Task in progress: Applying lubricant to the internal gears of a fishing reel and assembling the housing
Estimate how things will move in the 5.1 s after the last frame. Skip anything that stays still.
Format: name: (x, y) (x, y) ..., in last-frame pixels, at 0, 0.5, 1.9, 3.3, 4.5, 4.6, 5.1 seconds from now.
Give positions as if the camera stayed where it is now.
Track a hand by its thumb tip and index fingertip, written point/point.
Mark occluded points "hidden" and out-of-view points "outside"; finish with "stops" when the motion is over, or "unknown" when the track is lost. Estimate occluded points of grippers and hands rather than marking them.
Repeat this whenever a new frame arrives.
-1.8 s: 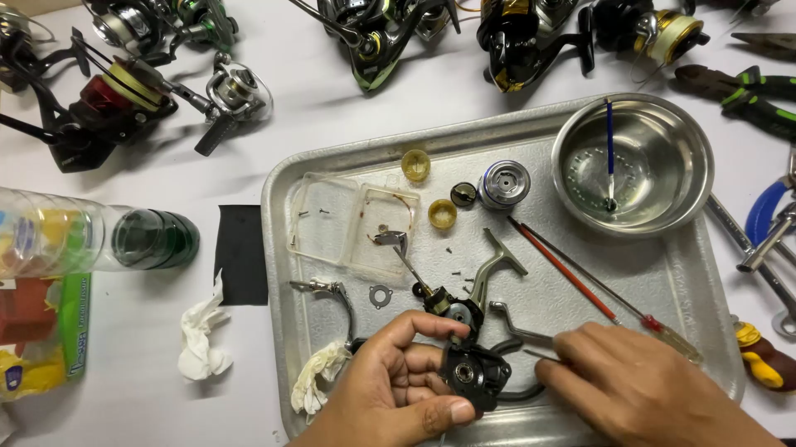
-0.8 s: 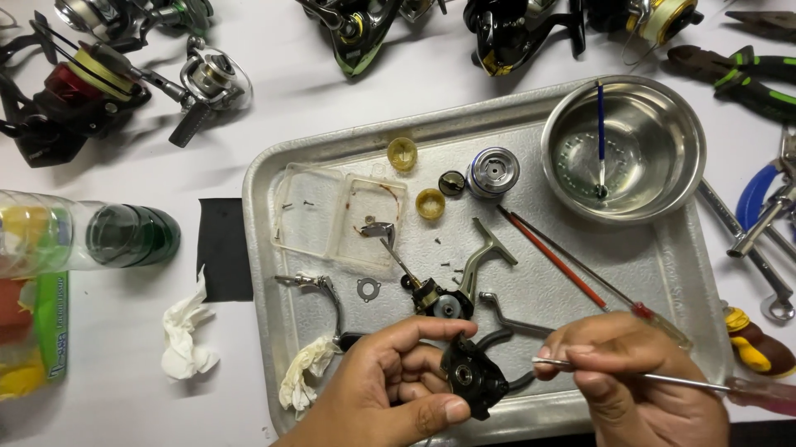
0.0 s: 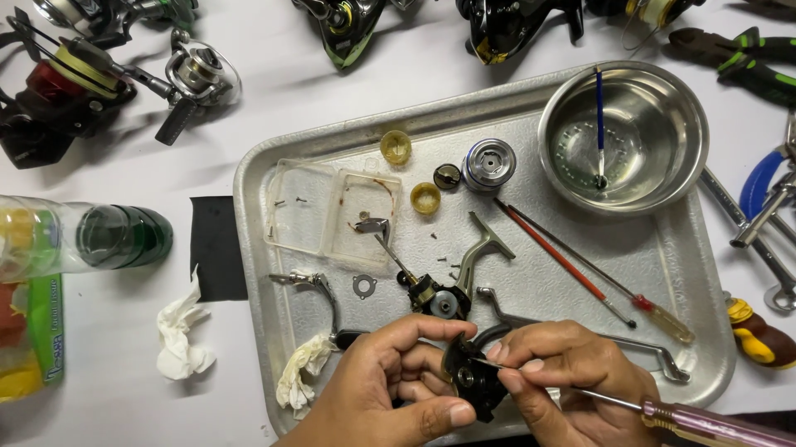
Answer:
black reel side cover with bearing: (474, 379) (473, 378) (470, 372) (471, 372) (386, 333) stops
pink-handled screwdriver: (644, 409) (641, 396) (773, 370) (669, 405) (598, 367) stops
left hand: (467, 409)/(473, 333) (466, 410)/(472, 333) (462, 406)/(472, 326) (461, 414)/(461, 322) (387, 375)/(361, 293) (391, 376)/(362, 301) (399, 375)/(365, 306)
right hand: (512, 375)/(530, 371) (507, 373)/(527, 372) (623, 366)/(642, 353) (653, 396)/(653, 341) (650, 337)/(625, 310) (651, 326)/(626, 314) (635, 326)/(619, 318)

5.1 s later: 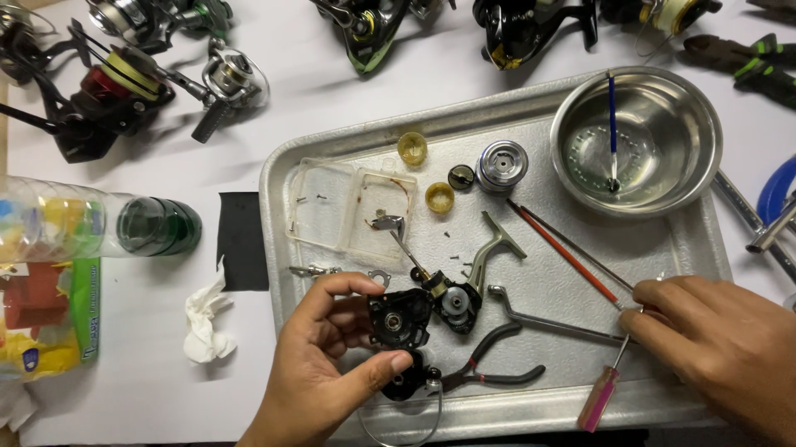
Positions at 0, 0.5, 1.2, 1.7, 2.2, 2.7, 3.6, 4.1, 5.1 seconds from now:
black reel side cover with bearing: (399, 319) (411, 325) (408, 326) (342, 286) (329, 185) (377, 207) (383, 241) (399, 242) (351, 198)
red-handled paintbrush: (573, 261) (573, 261) (573, 261) (573, 261) (573, 261) (573, 261) (573, 261) (560, 265) (503, 123)
left hand: (409, 360)/(379, 295) (418, 366)/(392, 300) (413, 362)/(386, 309) (349, 328)/(313, 264) (313, 225)/(303, 130) (372, 244)/(353, 175) (354, 267)/(372, 200) (383, 277)/(382, 205) (340, 229)/(330, 167)
right hand: (645, 327)/(629, 319) (651, 351)/(633, 317) (657, 331)/(631, 322) (634, 282)/(618, 276) (579, 228)/(572, 219) (668, 224)/(660, 219) (615, 282)/(610, 271) (587, 289)/(582, 262) (456, 143)/(458, 137)

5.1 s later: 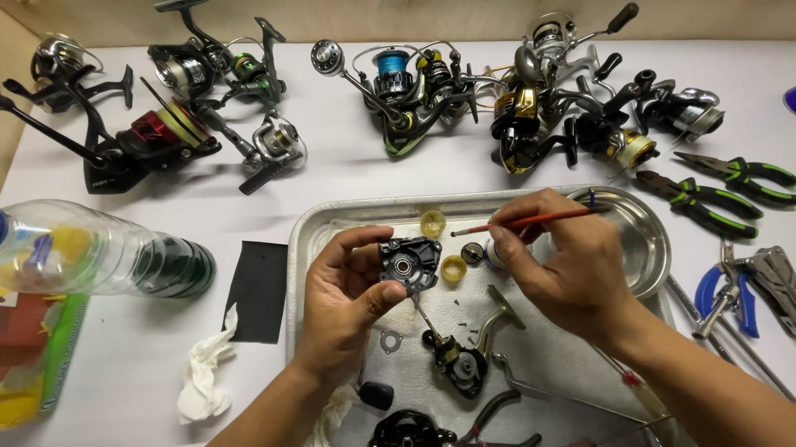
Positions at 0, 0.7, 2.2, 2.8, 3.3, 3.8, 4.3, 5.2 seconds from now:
black reel side cover with bearing: (409, 263) (413, 264) (466, 339) (475, 354) stops
red-handled paintbrush: (535, 220) (513, 258) (643, 305) (611, 316) (623, 322) (629, 346) (624, 366) (624, 391)
left hand: (403, 289)/(388, 235) (407, 286)/(394, 239) (460, 376)/(446, 306) (466, 396)/(460, 329) (468, 392)/(462, 327) stops
right hand: (498, 230)/(497, 224) (477, 263)/(481, 259) (664, 310)/(672, 291) (595, 329)/(598, 313) (589, 335)/(599, 320) (604, 351)/(611, 341) (595, 377)/(605, 363) (587, 400)/(602, 392)

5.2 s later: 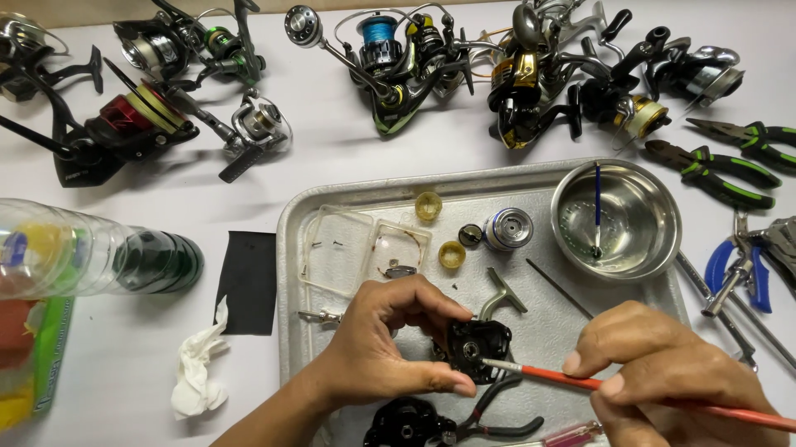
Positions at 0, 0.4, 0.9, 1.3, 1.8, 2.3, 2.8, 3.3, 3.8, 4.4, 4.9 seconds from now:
red-handled paintbrush: (634, 392) (636, 397) (726, 414) (520, 420) (528, 392) (535, 373) (529, 362) (534, 361) (531, 366) (535, 375) (534, 377)
left hand: (470, 394)/(464, 320) (472, 396)/(467, 323) (470, 392)/(472, 318) (474, 394)/(481, 315) (478, 396)/(484, 323) (479, 382)/(480, 327) (478, 366)/(478, 317) (478, 368)/(477, 315) (475, 367)/(477, 314) (479, 380)/(480, 319) (480, 381)/(484, 319)
right hand: (592, 398)/(609, 392) (597, 389)/(611, 398) (710, 417)/(719, 407) (530, 432)/(482, 356) (529, 386)/(480, 357) (525, 402)/(478, 350) (523, 390)/(479, 343) (522, 389)/(481, 341) (525, 394)/(478, 343) (530, 398)/(480, 351) (532, 397)/(481, 353)

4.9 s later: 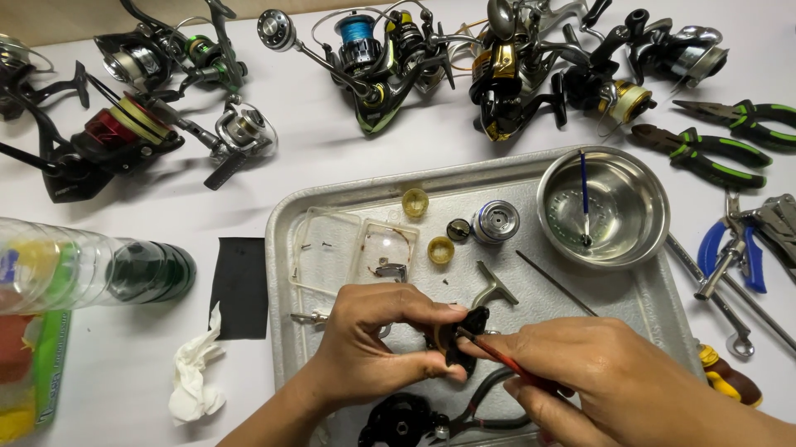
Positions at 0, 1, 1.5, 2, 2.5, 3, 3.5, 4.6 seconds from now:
black reel side cover with bearing: (460, 341) (472, 355) (474, 359) stops
red-handled paintbrush: (515, 366) (658, 334) (620, 367) (608, 397) (586, 412) (545, 444) (517, 432) (643, 375)
left hand: (461, 373)/(462, 311) (451, 388)/(458, 320) (451, 391)/(462, 317) (455, 395)/(466, 321) (457, 395)/(469, 319) (455, 401)/(466, 323) (457, 402)/(471, 333) (456, 397)/(463, 324)
right hand: (513, 386)/(462, 345) (698, 332)/(679, 317) (595, 378)/(636, 361) (581, 398)/(623, 396) (569, 431)/(607, 431) (530, 428)/(493, 376) (500, 426)/(469, 368) (628, 378)/(653, 365)

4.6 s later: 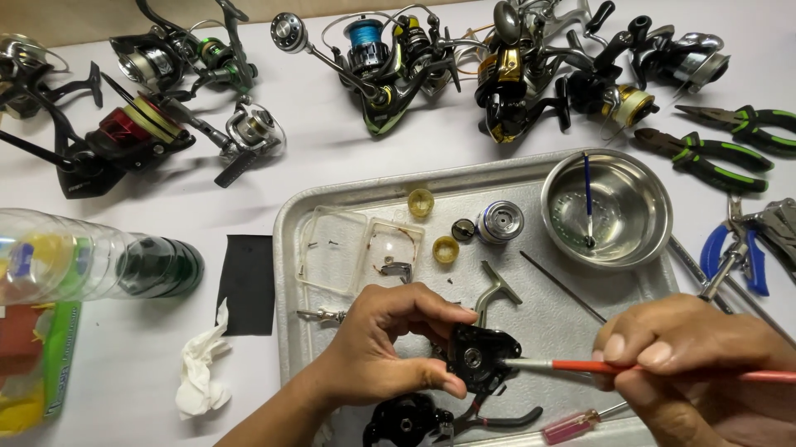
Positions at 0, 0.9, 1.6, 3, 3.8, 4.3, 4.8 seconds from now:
black reel side cover with bearing: (481, 358) (480, 354) (477, 349) (476, 352) (477, 353) (479, 342) (470, 343)
red-handled paintbrush: (647, 369) (620, 384) (593, 408) (642, 307) (639, 323) (679, 355) (708, 354)
left hand: (462, 391)/(469, 320) (462, 389)/(469, 313) (460, 385)/(463, 312) (460, 386)/(466, 314) (459, 386)/(466, 313) (459, 371)/(465, 302) (452, 371)/(458, 303)
right hand: (633, 372)/(657, 358) (614, 392)/(632, 395) (592, 427)/(606, 435) (594, 317)/(619, 306) (575, 333)/(603, 324) (719, 359)/(749, 344) (746, 347)/(773, 334)

